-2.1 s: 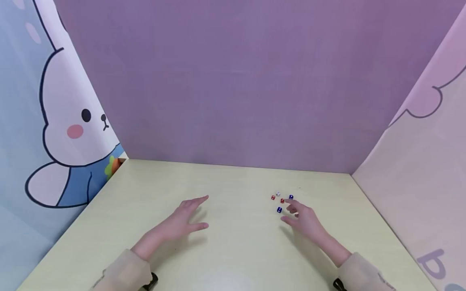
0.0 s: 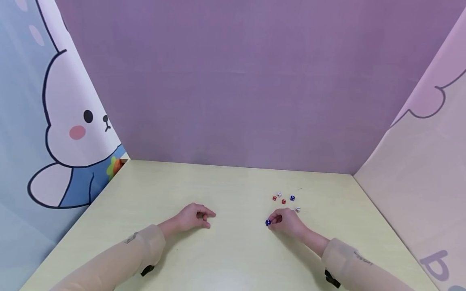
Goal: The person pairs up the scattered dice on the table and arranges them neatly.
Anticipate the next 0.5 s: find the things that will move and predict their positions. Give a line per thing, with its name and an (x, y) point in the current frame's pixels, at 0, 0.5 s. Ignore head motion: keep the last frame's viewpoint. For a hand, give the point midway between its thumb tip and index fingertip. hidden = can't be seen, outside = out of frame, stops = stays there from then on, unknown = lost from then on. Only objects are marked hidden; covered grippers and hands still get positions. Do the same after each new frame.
blue die: (268, 222) (258, 225)
right hand: (268, 226) (257, 228)

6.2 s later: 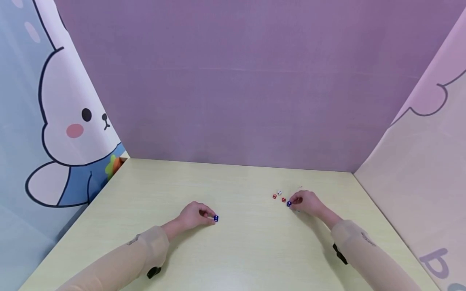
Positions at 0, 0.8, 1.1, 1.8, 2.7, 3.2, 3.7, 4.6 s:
blue die: (289, 204) (284, 211) (278, 214) (265, 218) (247, 223) (235, 220) (225, 219) (221, 218)
right hand: (289, 206) (284, 213) (278, 216) (266, 222) (246, 226) (235, 224) (225, 223) (221, 222)

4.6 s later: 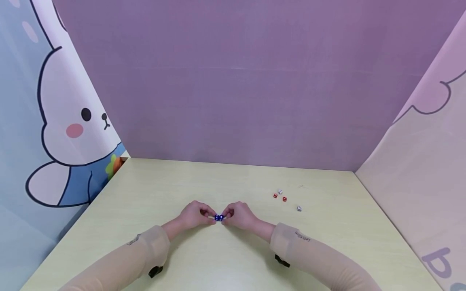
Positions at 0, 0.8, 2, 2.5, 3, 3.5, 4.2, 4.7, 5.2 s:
white die: (299, 208) (299, 208) (299, 208) (297, 209) (290, 212) (283, 215) (270, 219) (258, 225) (245, 230)
right hand: (221, 221) (257, 215) (299, 210) (296, 212) (290, 215) (283, 218) (269, 223) (257, 228) (245, 234)

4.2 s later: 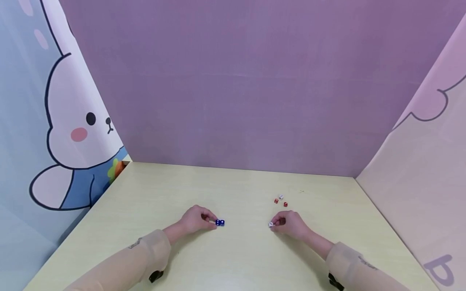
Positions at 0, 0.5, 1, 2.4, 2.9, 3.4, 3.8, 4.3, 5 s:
white die: (271, 224) (259, 229) (246, 234) (218, 232) (217, 230) stops
left hand: (215, 225) (215, 225) (215, 225) (213, 234) (214, 234) stops
right hand: (270, 228) (258, 233) (246, 239) (218, 238) (217, 235) (220, 235) (236, 232) (269, 207) (282, 195)

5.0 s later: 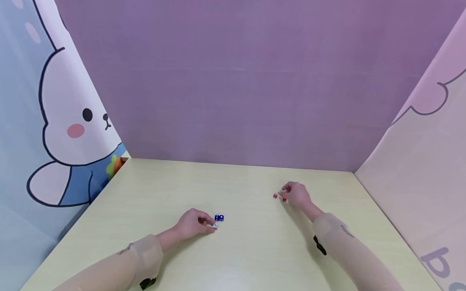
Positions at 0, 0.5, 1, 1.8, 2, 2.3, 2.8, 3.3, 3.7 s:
white die: (280, 192) (280, 192) (274, 189) (263, 191) (260, 192) (259, 196) (258, 203) (253, 214) hidden
right hand: (280, 193) (280, 194) (274, 192) (263, 194) (261, 195) (259, 199) (258, 207) (254, 218) unknown

